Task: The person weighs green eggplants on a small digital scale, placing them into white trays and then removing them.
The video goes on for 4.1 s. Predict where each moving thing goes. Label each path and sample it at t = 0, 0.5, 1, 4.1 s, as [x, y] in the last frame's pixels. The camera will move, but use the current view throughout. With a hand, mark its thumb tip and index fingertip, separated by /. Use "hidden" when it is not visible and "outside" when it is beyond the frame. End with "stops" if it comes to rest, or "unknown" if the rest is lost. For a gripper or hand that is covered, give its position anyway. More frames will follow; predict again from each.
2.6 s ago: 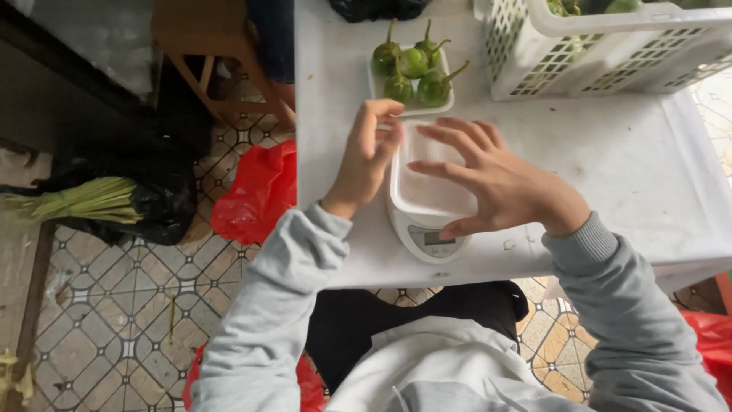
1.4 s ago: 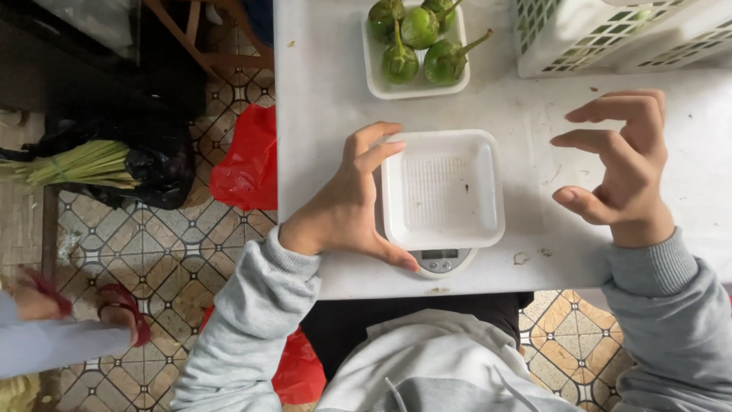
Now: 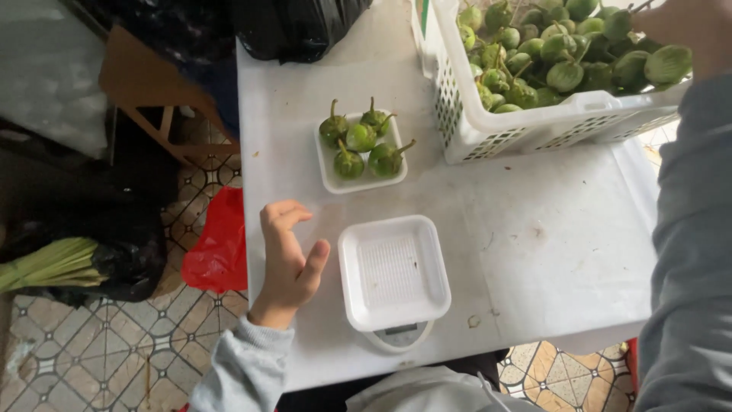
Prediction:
left hand: [325, 247]/[312, 219] [329, 244]/[313, 221] [353, 261]/[337, 210] [392, 324]/[356, 223]

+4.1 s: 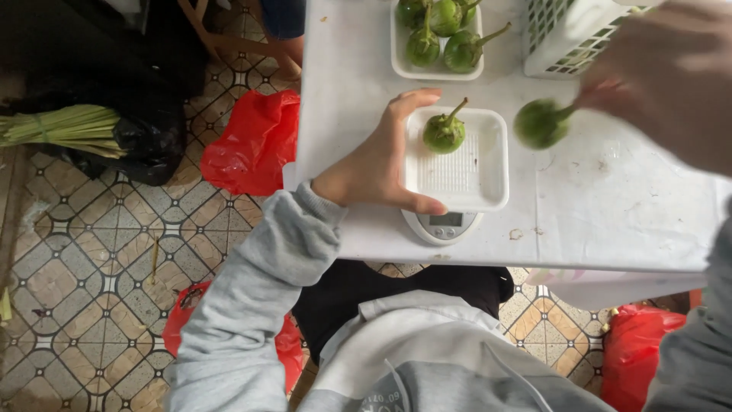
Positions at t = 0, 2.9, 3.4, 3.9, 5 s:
round green eggplant: [540, 124] [489, 142] stops
small green eggplant: hidden hidden hidden [679, 41] [443, 168]
left hand: [442, 215]/[432, 100] [413, 105]/[396, 113] [413, 93]/[398, 98] [395, 93]/[385, 101] [473, 169]/[442, 158]

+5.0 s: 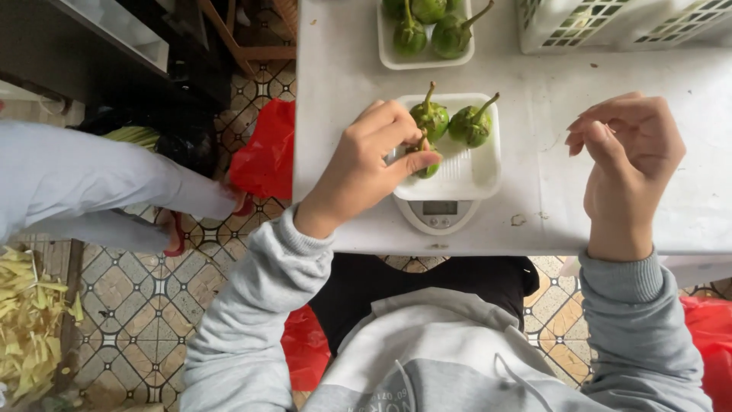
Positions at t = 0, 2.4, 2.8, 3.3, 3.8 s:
left hand: [440, 159]/[410, 151] [307, 26]/[320, 47] [307, 26]/[321, 50] [306, 34]/[319, 53] [307, 35]/[318, 56]
right hand: [591, 118]/[597, 121] outside outside outside outside

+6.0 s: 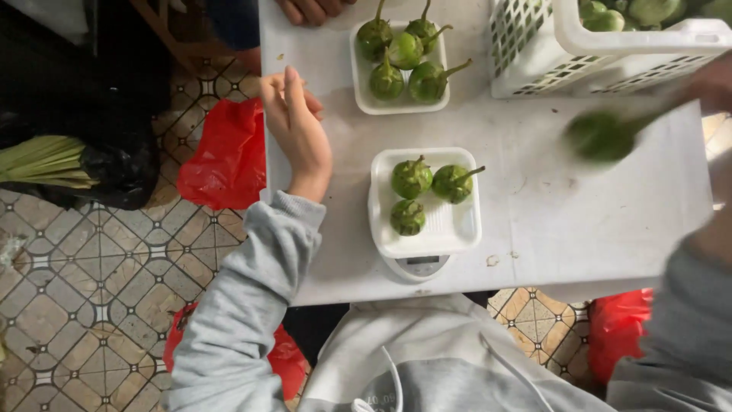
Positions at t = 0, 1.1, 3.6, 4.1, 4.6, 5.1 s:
round green eggplant: [599, 135] [452, 223] stops
left hand: [287, 74]/[298, 92] [286, 74]/[297, 89] [289, 63]/[301, 77] [289, 64]/[300, 79] stops
right hand: [590, 146]/[633, 123] [661, 187]/[716, 144] unknown

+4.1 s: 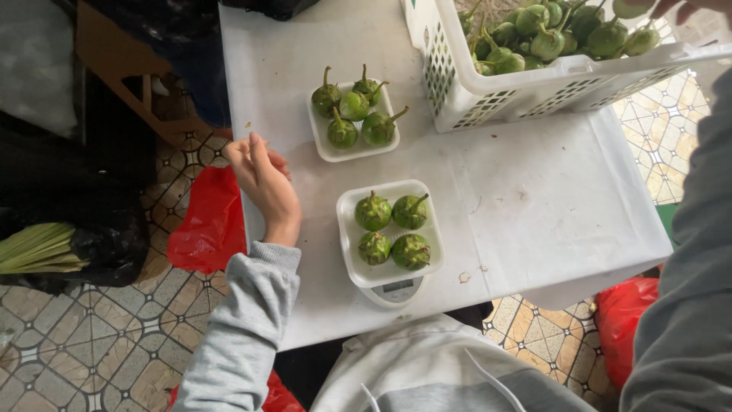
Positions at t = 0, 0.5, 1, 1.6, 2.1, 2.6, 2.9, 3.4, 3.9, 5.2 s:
light green eggplant: hidden hidden hidden hidden hidden [504, 136] [409, 223] [394, 221] stops

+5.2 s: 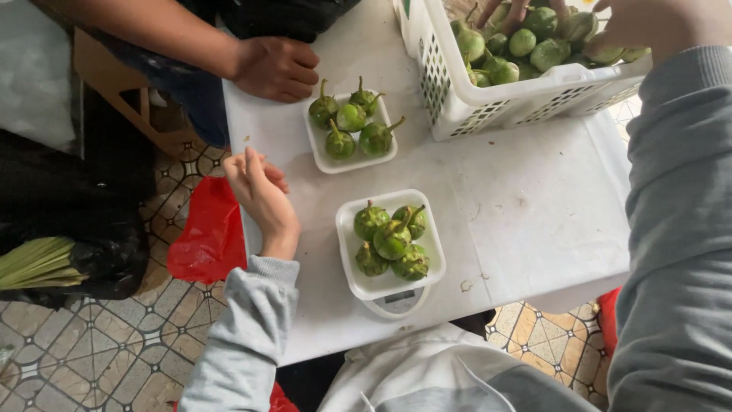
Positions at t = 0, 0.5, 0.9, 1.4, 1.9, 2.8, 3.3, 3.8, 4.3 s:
light green eggplant: [391, 239] [391, 239] [391, 239] [391, 239] [391, 239] [391, 239] [404, 237] [371, 227] [371, 231]
long-stemmed green eggplant: hidden hidden hidden [433, 234] [429, 240] [438, 238] [445, 231] [407, 243] [399, 243]
left hand: [245, 152]/[258, 162] [246, 152]/[260, 160] [279, 171]/[284, 175] [314, 195]/[315, 197] [318, 195]/[319, 200] [303, 200]/[308, 203] [416, 227]/[403, 229] [353, 212]/[353, 213] [352, 213]/[352, 218]

